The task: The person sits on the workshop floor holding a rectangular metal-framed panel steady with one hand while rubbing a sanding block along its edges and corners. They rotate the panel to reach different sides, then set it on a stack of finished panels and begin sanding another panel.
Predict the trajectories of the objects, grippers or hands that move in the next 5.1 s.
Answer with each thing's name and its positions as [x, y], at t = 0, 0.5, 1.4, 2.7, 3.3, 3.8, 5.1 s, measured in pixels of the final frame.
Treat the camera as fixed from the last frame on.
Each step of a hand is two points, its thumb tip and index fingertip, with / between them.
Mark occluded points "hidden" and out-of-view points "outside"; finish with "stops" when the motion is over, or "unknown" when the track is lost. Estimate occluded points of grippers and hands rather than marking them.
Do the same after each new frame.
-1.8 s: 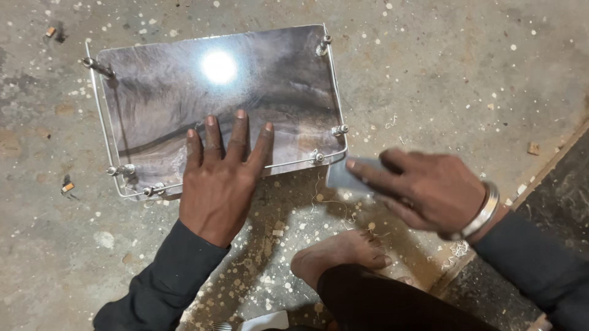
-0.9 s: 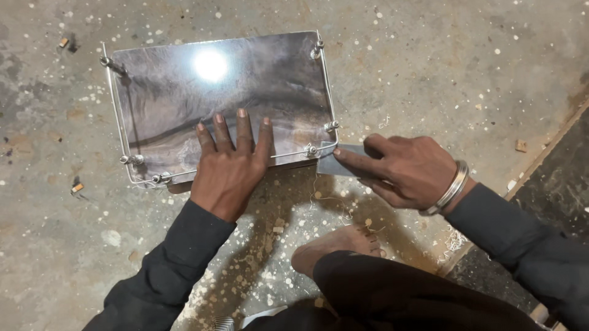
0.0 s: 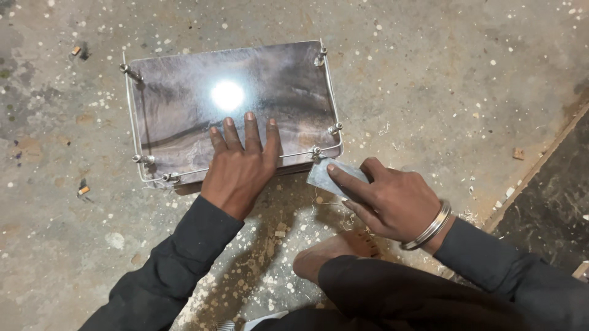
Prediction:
flat grey slotted metal blade: [341, 182] [299, 189] [299, 179] [421, 278] [357, 235] [379, 227] [403, 241]
glossy marbled panel with metal rail: hidden hidden hidden outside outside outside [410, 184]
left hand: [256, 153]/[266, 118] [246, 187]/[249, 124] [211, 161]/[209, 127] [420, 259]/[432, 261] [356, 215]/[358, 212] [363, 211]/[365, 208] [383, 236]/[379, 240]
right hand: [351, 202]/[329, 163] [320, 210]/[299, 176] [315, 202]/[292, 167] [420, 298]/[444, 280] outside outside [425, 259]/[433, 244]

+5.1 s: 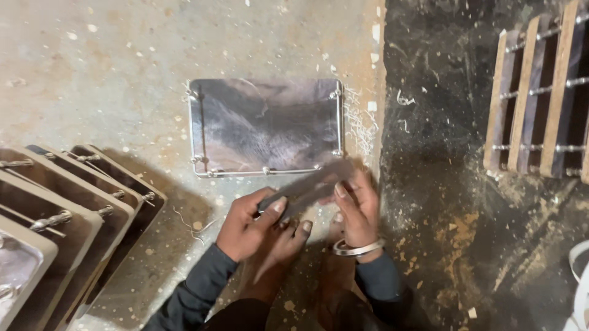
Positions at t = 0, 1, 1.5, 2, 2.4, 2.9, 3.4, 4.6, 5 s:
flat grey slotted metal blade: [306, 188] [344, 214] [325, 224] [329, 212] [335, 197] [339, 198] [337, 213] [331, 233] [332, 212]
glossy marbled panel with metal rail: [266, 127] [258, 130] [245, 138] [242, 139] [242, 138] [242, 138] [242, 144] stops
left hand: [282, 204]/[285, 208] [281, 181]/[287, 169] [291, 191]/[290, 171] [281, 188]/[297, 171] [281, 187]/[297, 171] [275, 189]/[295, 170] [279, 207]/[294, 180] stops
right hand: [338, 188]/[339, 162] [343, 195]/[351, 166] [322, 191]/[327, 179] [326, 181]/[330, 174] [326, 173]/[326, 165] [329, 167]/[329, 157] [325, 178]/[330, 167] [324, 204]/[324, 194] [327, 186]/[329, 176]

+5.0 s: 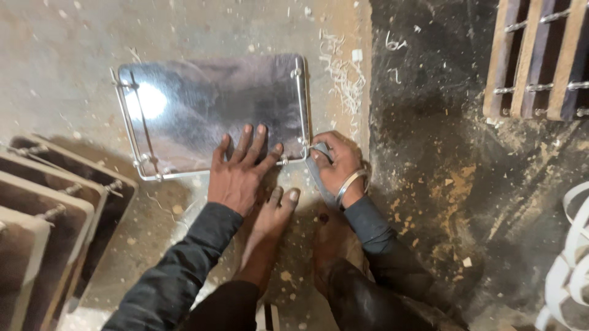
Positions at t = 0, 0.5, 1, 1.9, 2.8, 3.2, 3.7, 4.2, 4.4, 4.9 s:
flat grey slotted metal blade: [322, 179] [324, 177] [325, 174] [323, 162] [323, 165] [322, 150] [325, 160] [332, 173] [331, 177] [329, 161]
left hand: [268, 179]/[279, 147] [263, 178]/[276, 145] [260, 179]/[278, 146] [266, 186]/[279, 147] [269, 184]/[277, 145] [268, 187]/[278, 148] [270, 188]/[279, 149] [272, 187]/[279, 147] [273, 186]/[278, 148] [294, 190]/[281, 151]
right hand: [315, 151]/[315, 141] [316, 152]/[315, 143] [322, 144]/[317, 135] [312, 144]/[315, 135] [312, 139]/[314, 131] [301, 110]/[309, 96] [303, 117]/[310, 108] [309, 133]/[307, 126] [314, 137]/[315, 128] [312, 120]/[317, 113]

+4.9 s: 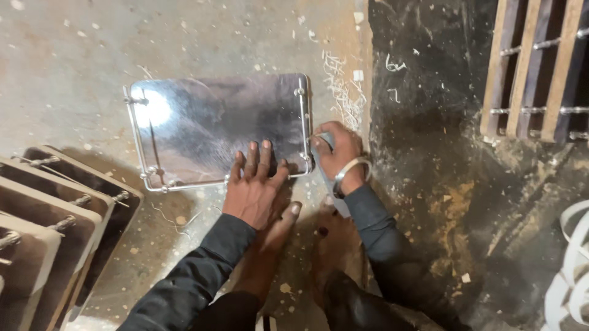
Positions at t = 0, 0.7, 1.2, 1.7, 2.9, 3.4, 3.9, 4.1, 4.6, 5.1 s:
flat grey slotted metal blade: [329, 175] [329, 170] [325, 143] [330, 133] [321, 174] [326, 167] [337, 148] [337, 137] [332, 178] [316, 208]
glossy marbled panel with metal rail: [223, 131] [224, 132] [224, 129] [223, 131] [226, 143] [227, 143] [226, 141] [227, 140] [222, 107] [222, 105]
left hand: [295, 203]/[283, 164] [295, 200]/[283, 161] [288, 194]/[283, 161] [288, 196]/[282, 165] [303, 200]/[290, 168] [302, 200]/[294, 173] [303, 199]/[295, 172] [303, 201]/[296, 173] [259, 201]/[272, 176] [280, 177]/[281, 164]
right hand: [314, 135]/[319, 128] [308, 127]/[309, 117] [302, 95]/[309, 86] [297, 87]/[303, 78] [321, 137]/[323, 125] [317, 126]/[318, 114] [318, 114]/[318, 106] [315, 110]/[317, 102] [324, 145]/[323, 132] [315, 172]/[318, 165]

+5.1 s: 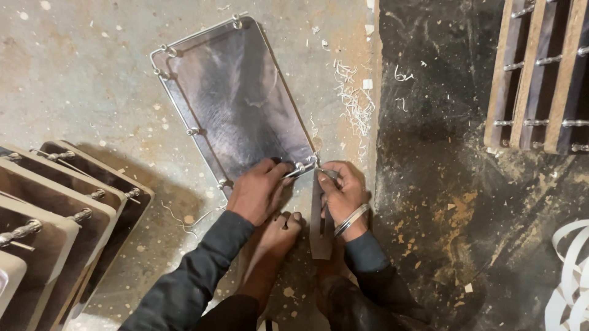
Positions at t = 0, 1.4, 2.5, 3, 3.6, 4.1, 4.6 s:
flat grey slotted metal blade: [321, 213] [325, 192] [331, 155] [313, 131] [360, 170] [354, 180] [341, 187]
glossy marbled panel with metal rail: [234, 109] [222, 119] [223, 121] [223, 121] [226, 121] [246, 115] [212, 128]
left hand: [287, 180]/[289, 168] [293, 180]/[304, 154] [297, 180]/[304, 153] [297, 178]/[305, 151] [300, 179]/[308, 153] [261, 215]/[268, 193] [243, 137]/[230, 104]
right hand: [321, 178]/[324, 170] [314, 163]/[320, 156] [310, 149]/[314, 137] [286, 132]/[287, 114] [366, 112]/[364, 105] [351, 136]/[348, 131] [334, 149]/[333, 136]

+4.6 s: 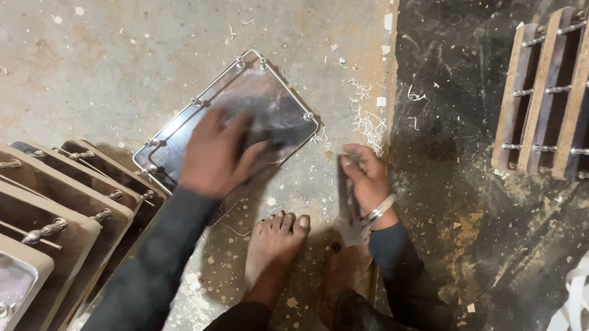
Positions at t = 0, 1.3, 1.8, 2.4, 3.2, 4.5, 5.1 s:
flat grey slotted metal blade: [349, 200] [320, 180] [316, 192] [337, 196] [337, 190] [341, 195] [341, 194]
glossy marbled panel with metal rail: [228, 136] [225, 146] [226, 146] [227, 155] [227, 164] stops
left hand: [258, 146]/[247, 114] [307, 127]/[310, 112] [308, 127]/[309, 107] [308, 148]/[318, 128] [308, 188]/[326, 152] [310, 188]/[327, 143] [309, 189]/[326, 146]
right hand: [344, 162]/[343, 149] [315, 130]/[324, 130] [308, 142]/[321, 123] [321, 161]/[318, 148] [321, 173]/[321, 160] [323, 169]/[326, 157] [325, 166]/[329, 155]

